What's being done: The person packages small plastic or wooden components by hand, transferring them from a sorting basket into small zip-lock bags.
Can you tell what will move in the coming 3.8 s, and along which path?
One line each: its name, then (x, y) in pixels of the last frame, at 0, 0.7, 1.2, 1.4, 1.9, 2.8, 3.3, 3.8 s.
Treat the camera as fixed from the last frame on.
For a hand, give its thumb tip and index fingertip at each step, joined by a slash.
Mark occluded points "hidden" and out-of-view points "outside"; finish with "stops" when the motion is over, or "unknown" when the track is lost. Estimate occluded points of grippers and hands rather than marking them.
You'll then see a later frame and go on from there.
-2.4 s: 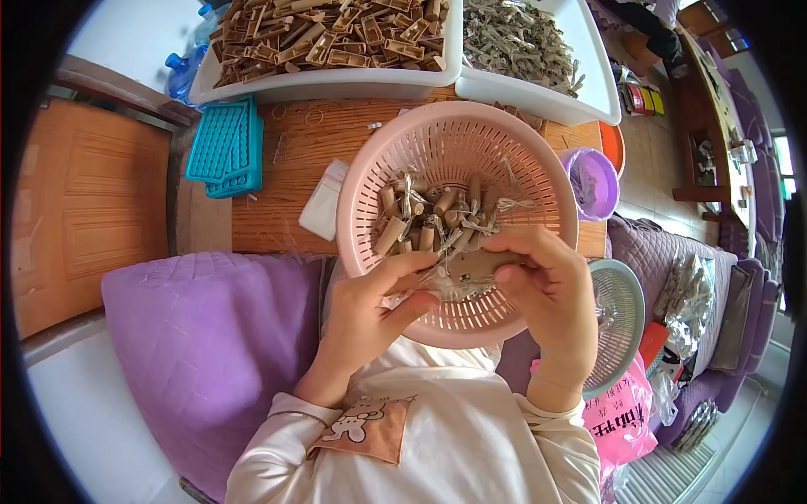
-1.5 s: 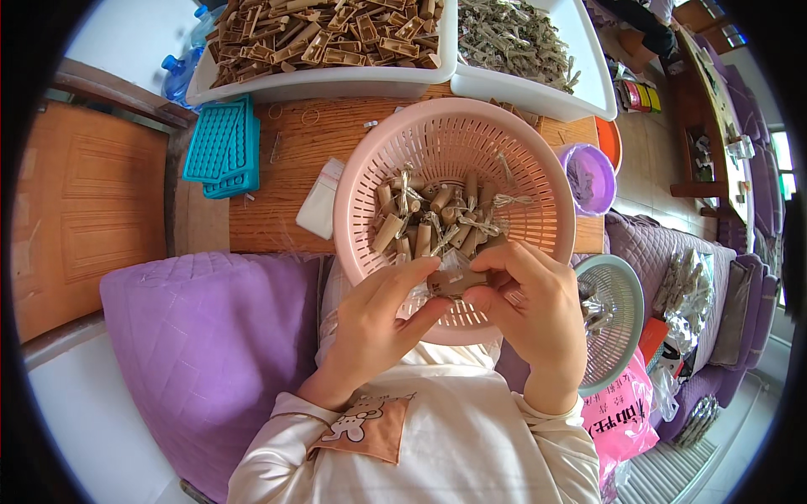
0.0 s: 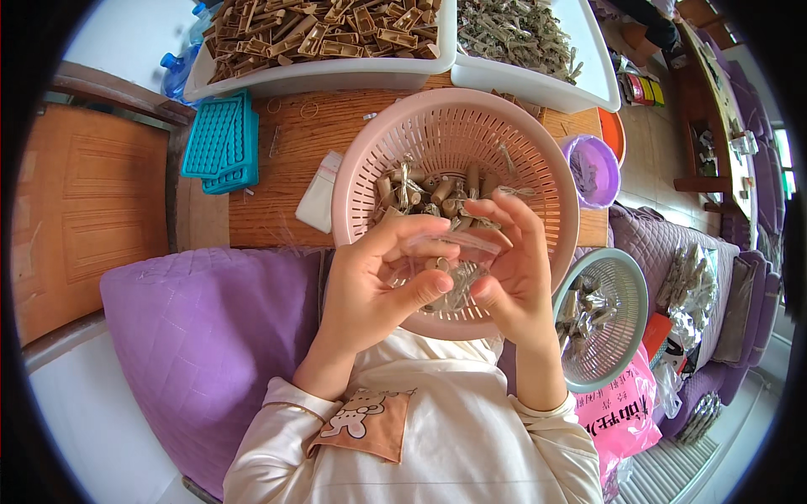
brown cylindrical component with wires: (441, 277) (444, 303) (433, 294) (428, 291) (436, 288) (429, 276) (456, 295) (507, 315)
small clear plastic bag: (451, 262) (445, 300) (424, 281) (421, 284) (430, 282) (422, 271) (454, 290) (508, 308)
left hand: (456, 281)/(437, 217) (445, 261)/(450, 234) (386, 205)/(389, 198) (275, 189)/(281, 178) (371, 249)/(351, 242) (329, 211)/(319, 204) (423, 242)/(430, 249) (449, 277)/(449, 269)
right hand: (483, 268)/(479, 223) (454, 270)/(445, 239) (443, 288)/(436, 275) (444, 290)/(437, 276) (455, 278)/(446, 264) (448, 278)/(441, 265) (489, 267)/(465, 249) (548, 262)/(531, 266)

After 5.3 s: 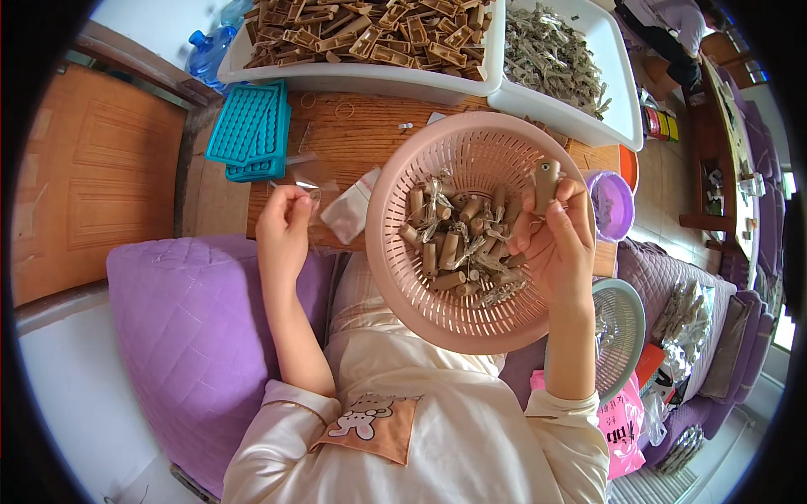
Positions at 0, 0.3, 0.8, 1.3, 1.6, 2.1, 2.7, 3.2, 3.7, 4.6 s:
brown cylindrical component with wires: (545, 185) (545, 195) (534, 264) (501, 273) (469, 259) (579, 236) (548, 233) (508, 261) (477, 293) (484, 316)
small clear plastic bag: (306, 184) (473, 306) (374, 241) (377, 266) (425, 273) (468, 233) (477, 246) (475, 266) (475, 288) (484, 314)
left hand: (307, 198)/(306, 199) (448, 295)/(454, 260) (392, 244)/(403, 237) (410, 250)/(414, 250) (445, 281)/(442, 277) (437, 252)/(429, 231) (450, 272)/(442, 244) (459, 291)/(452, 252) (471, 317)/(469, 278) (479, 289)/(489, 267)
right hand: (549, 205)/(552, 195) (558, 217)/(563, 206) (529, 284)/(535, 233) (490, 290)/(491, 268) (485, 270)/(468, 240) (584, 252)/(589, 231) (552, 250)/(563, 228) (517, 271)/(517, 244) (483, 304)/(499, 279) (484, 292)/(482, 266)

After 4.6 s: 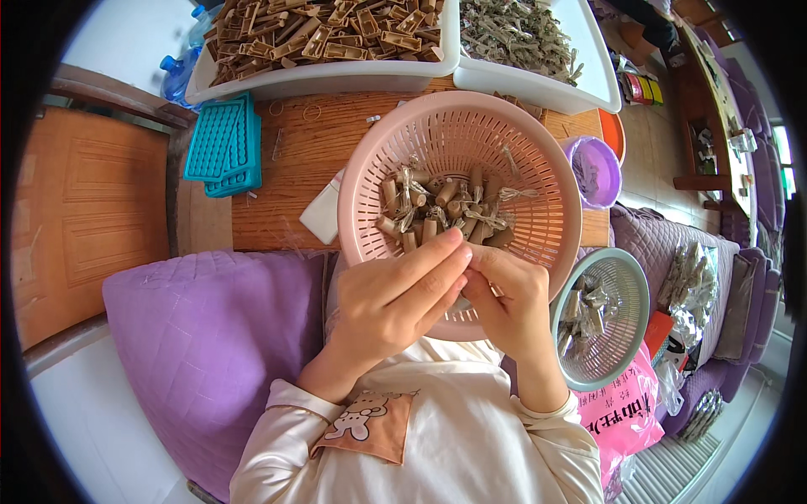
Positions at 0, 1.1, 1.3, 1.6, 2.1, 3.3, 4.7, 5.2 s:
brown cylindrical component with wires: (462, 300) (512, 316) (610, 293) hidden hidden hidden hidden hidden
small clear plastic bag: (462, 297) (514, 312) (610, 290) hidden hidden hidden hidden hidden
brown cylindrical component with wires: hidden hidden hidden hidden hidden (518, 204) (452, 187) (449, 195)
small clear plastic bag: hidden hidden hidden hidden hidden hidden (446, 251) (408, 220)
stack of small clear plastic bags: (323, 210) (323, 210) (323, 210) (323, 210) (326, 206) (342, 201) (309, 186) (309, 186)
left hand: (454, 272)/(458, 248) (453, 291)/(464, 282) (359, 235)/(359, 232) (292, 207)/(289, 207) (319, 219)/(304, 213) (325, 224)/(326, 218) (454, 268)/(445, 231) (407, 235)/(387, 206)
right hand: (461, 275)/(454, 248) (555, 276)/(543, 275) (633, 278)/(625, 286) (620, 286)/(621, 278) (488, 266)/(490, 239) (531, 225)/(538, 196) (471, 194)/(469, 161) (463, 216)/(465, 181)

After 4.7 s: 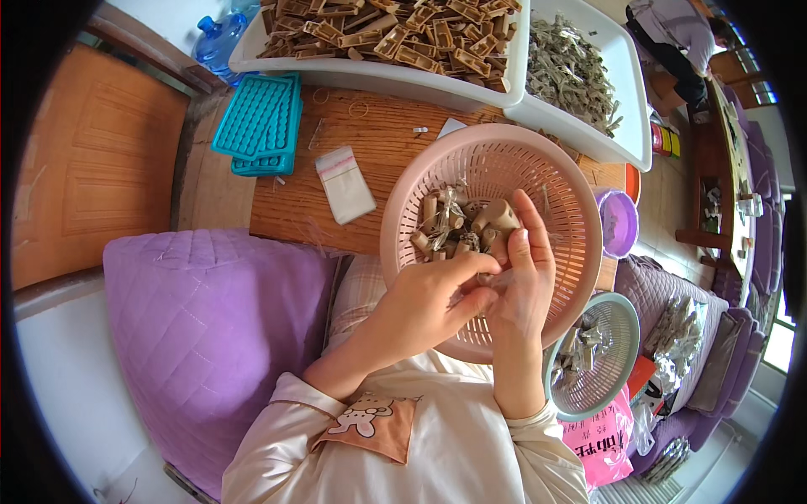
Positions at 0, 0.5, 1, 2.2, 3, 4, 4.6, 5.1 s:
brown cylindrical component with wires: (499, 219) (496, 227) (553, 255) (489, 295) (498, 276) hidden (508, 293) (516, 319)
small clear plastic bag: (485, 280) (457, 244) (473, 253) (482, 292) (496, 267) hidden (507, 294) (519, 318)
left hand: (492, 298)/(490, 262) (457, 260)/(440, 228) (457, 285)/(444, 236) (495, 314)/(494, 272) (499, 282)/(500, 244) (503, 289)/(518, 270) (391, 191)/(394, 184) (504, 280)/(507, 273)
right hand: (517, 230)/(518, 197) (507, 250)/(513, 217) (548, 270)/(572, 248) (511, 311)/(514, 282) (516, 271)/(512, 241) (514, 280)/(513, 254) (523, 298)/(523, 276) (554, 304)/(521, 280)

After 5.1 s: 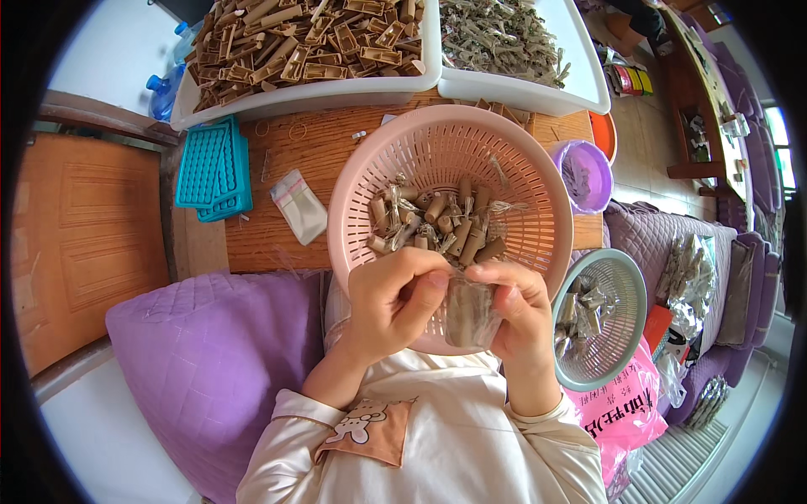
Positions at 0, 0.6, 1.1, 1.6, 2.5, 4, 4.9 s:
small clear plastic bag: (468, 310) (592, 311) hidden hidden hidden hidden hidden
brown cylindrical component with wires: hidden hidden hidden hidden (488, 224) (468, 248) (538, 263)
small clear plastic bag: hidden hidden hidden hidden (475, 257) (470, 307) (459, 263)
left hand: (444, 272)/(447, 264) (277, 214)/(284, 214) (304, 221)/(289, 225) (300, 238)/(286, 222) (454, 281)/(443, 255) (446, 314)/(443, 305) (449, 297)/(436, 256)
right hand: (501, 288)/(462, 268) (605, 301)/(604, 307) (458, 242)/(455, 227) (488, 227)/(480, 212) (507, 237)/(485, 200) (475, 270)/(465, 234) (536, 282)/(562, 252)

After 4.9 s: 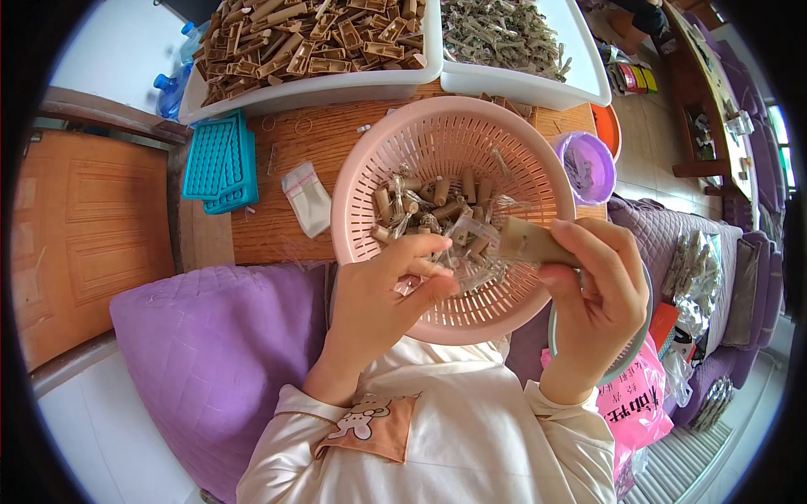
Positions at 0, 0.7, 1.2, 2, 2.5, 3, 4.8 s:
brown cylindrical component with wires: (538, 243) (481, 267) (460, 265) (474, 263) (452, 274) (457, 268) hidden
small clear plastic bag: (462, 248) (450, 280) (454, 267) (477, 279) (464, 266) (454, 257) hidden
left hand: (452, 282)/(439, 241) (470, 297)/(464, 250) (477, 293)/(455, 215) (478, 309)/(472, 219) (462, 285)/(446, 212) (448, 263)/(428, 214) (124, 112)/(127, 109)
right hand: (537, 263)/(561, 231) (491, 272)/(494, 250) (483, 272)/(473, 241) (491, 267)/(498, 248) (473, 300)/(475, 241) (473, 253)/(465, 221) (615, 299)/(612, 307)

